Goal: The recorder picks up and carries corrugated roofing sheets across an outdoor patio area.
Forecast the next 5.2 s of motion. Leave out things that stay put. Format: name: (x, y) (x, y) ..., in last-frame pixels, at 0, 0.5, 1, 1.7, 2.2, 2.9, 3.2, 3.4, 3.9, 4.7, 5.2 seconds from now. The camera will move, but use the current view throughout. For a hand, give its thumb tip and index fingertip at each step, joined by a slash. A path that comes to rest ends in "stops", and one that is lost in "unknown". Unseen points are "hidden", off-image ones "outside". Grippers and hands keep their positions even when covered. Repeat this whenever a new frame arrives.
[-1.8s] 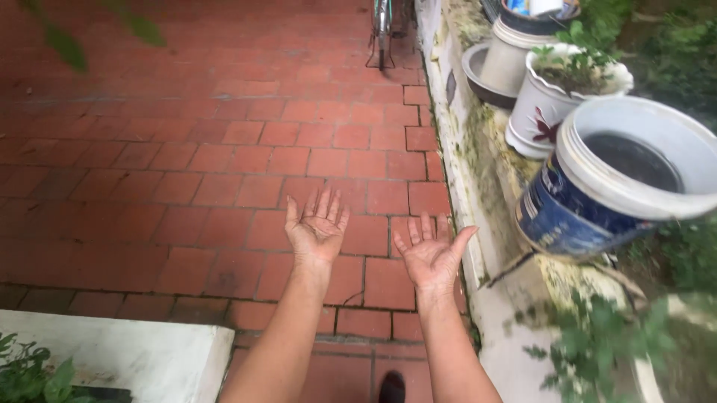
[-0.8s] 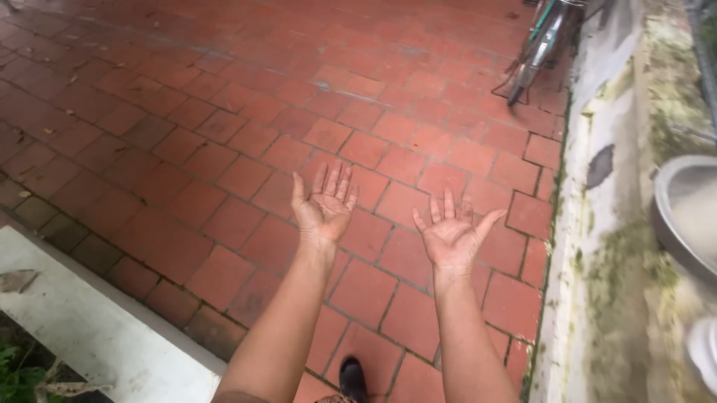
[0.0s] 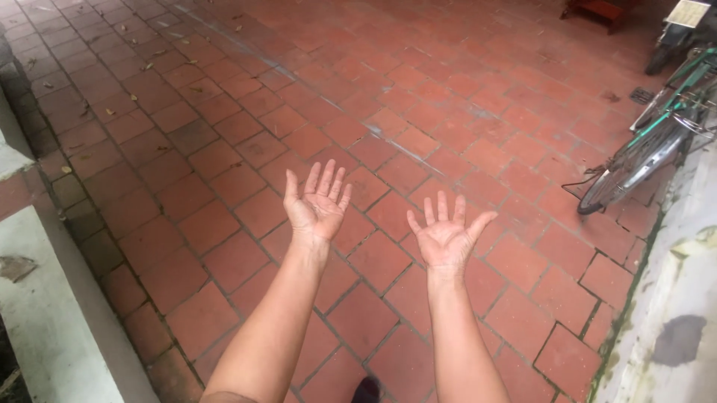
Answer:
left hand: (288, 171)/(320, 162) (288, 132)/(314, 126) (286, 76)/(309, 75) (296, 21)/(312, 24) outside outside outside outside outside outside outside
right hand: (496, 215)/(461, 194) (463, 147)/(431, 143) (424, 81)/(401, 89) (418, 22)/(396, 35) outside/(389, 7) outside outside outside outside outside outside

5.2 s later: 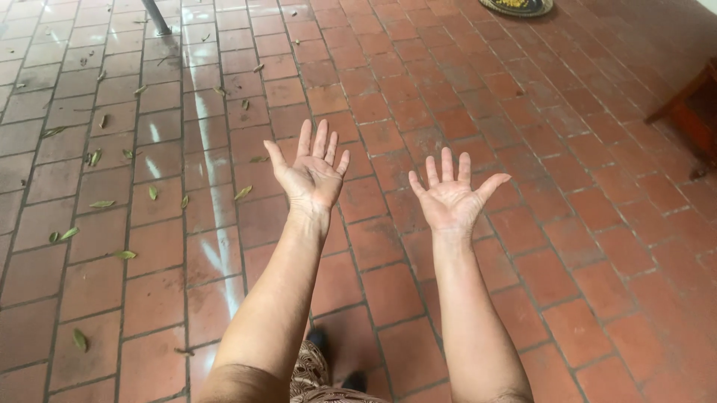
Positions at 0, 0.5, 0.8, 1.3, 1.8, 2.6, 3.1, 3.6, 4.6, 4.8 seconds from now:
left hand: (264, 142)/(310, 120) (283, 67)/(315, 68) (304, 41)/(334, 44) outside outside outside outside outside outside outside
right hand: (509, 178)/(463, 152) (486, 86)/(452, 79) (473, 59)/(443, 57) (481, 14)/(451, 16) outside outside outside outside outside outside

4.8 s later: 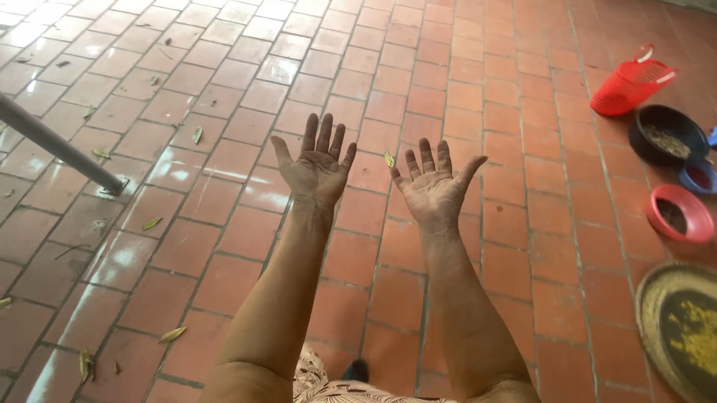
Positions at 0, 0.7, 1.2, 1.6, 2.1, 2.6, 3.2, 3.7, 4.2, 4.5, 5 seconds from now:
left hand: (272, 138)/(315, 115) (278, 41)/(311, 26) (268, 10)/outside outside outside outside outside outside outside outside outside
right hand: (486, 157)/(442, 142) (452, 47)/(422, 51) (420, 4)/(390, 14) outside outside outside outside outside outside outside outside

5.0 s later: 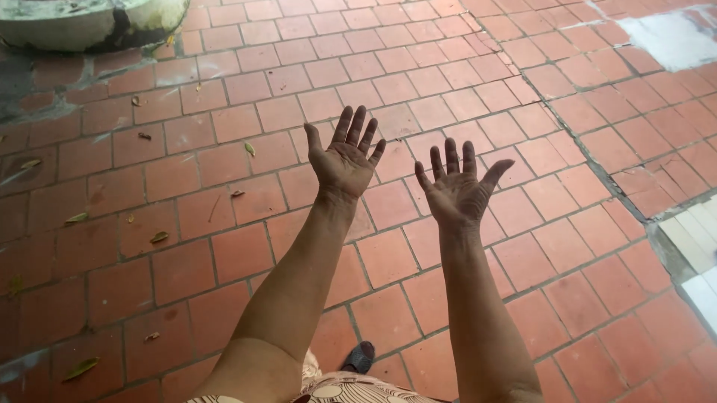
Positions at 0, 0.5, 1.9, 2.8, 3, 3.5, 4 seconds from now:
left hand: (306, 123)/(352, 108) (307, 68)/(344, 51) outside outside outside outside outside
right hand: (512, 163)/(467, 140) (481, 82)/(441, 78) outside outside outside outside outside

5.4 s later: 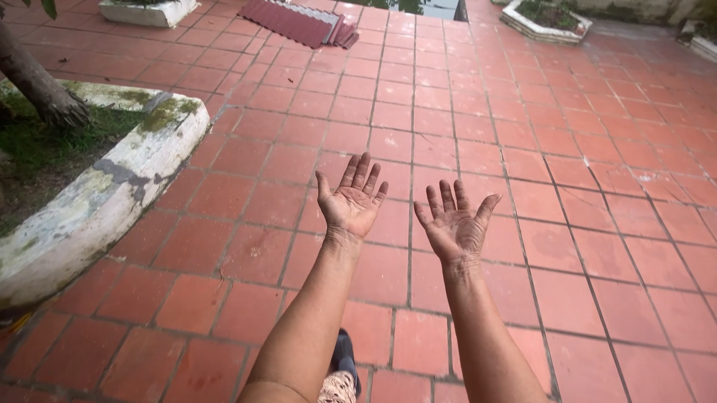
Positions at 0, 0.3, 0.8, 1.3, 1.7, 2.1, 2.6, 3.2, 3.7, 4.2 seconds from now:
left hand: (317, 169)/(358, 155) (310, 135)/(342, 122) (305, 101)/(331, 91) (311, 65)/(331, 59) (293, 37)/(309, 31) (282, 21)/(298, 17) (280, 1)/outside outside outside outside
right hand: (500, 197)/(455, 180) (458, 136)/(422, 129) (433, 93)/(405, 91) (422, 57)/(399, 62) (390, 31)/(375, 40) (367, 21)/(358, 30) (358, 10)/(351, 15) (330, 4)/(325, 9) outside outside/(307, 2)

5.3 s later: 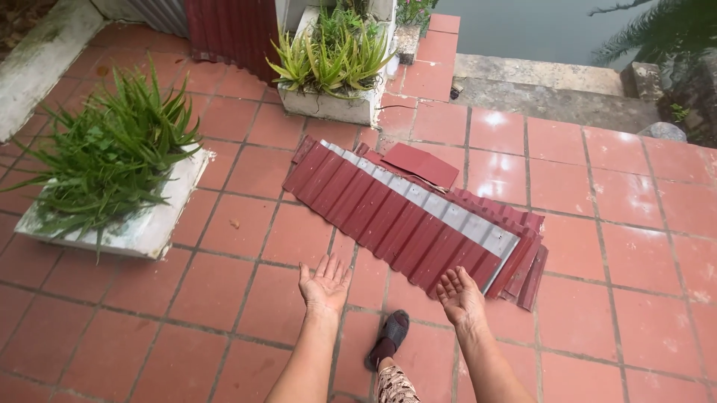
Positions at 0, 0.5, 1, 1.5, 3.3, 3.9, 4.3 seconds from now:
red corrugated roofing sheet with grey underside: (384, 222) (384, 222) (384, 222) (384, 222) (348, 263) (329, 202) (274, 147)
left hand: (301, 262)/(328, 254) (341, 211)/(352, 215) (376, 192)/(371, 191) (372, 205)/(376, 190) (316, 243)/(308, 245) (302, 207)/(301, 206) (202, 193)/(197, 189)
right hand: (462, 268)/(458, 268) (460, 230)/(456, 232) (432, 231)/(443, 228) (428, 240)/(440, 233) unknown

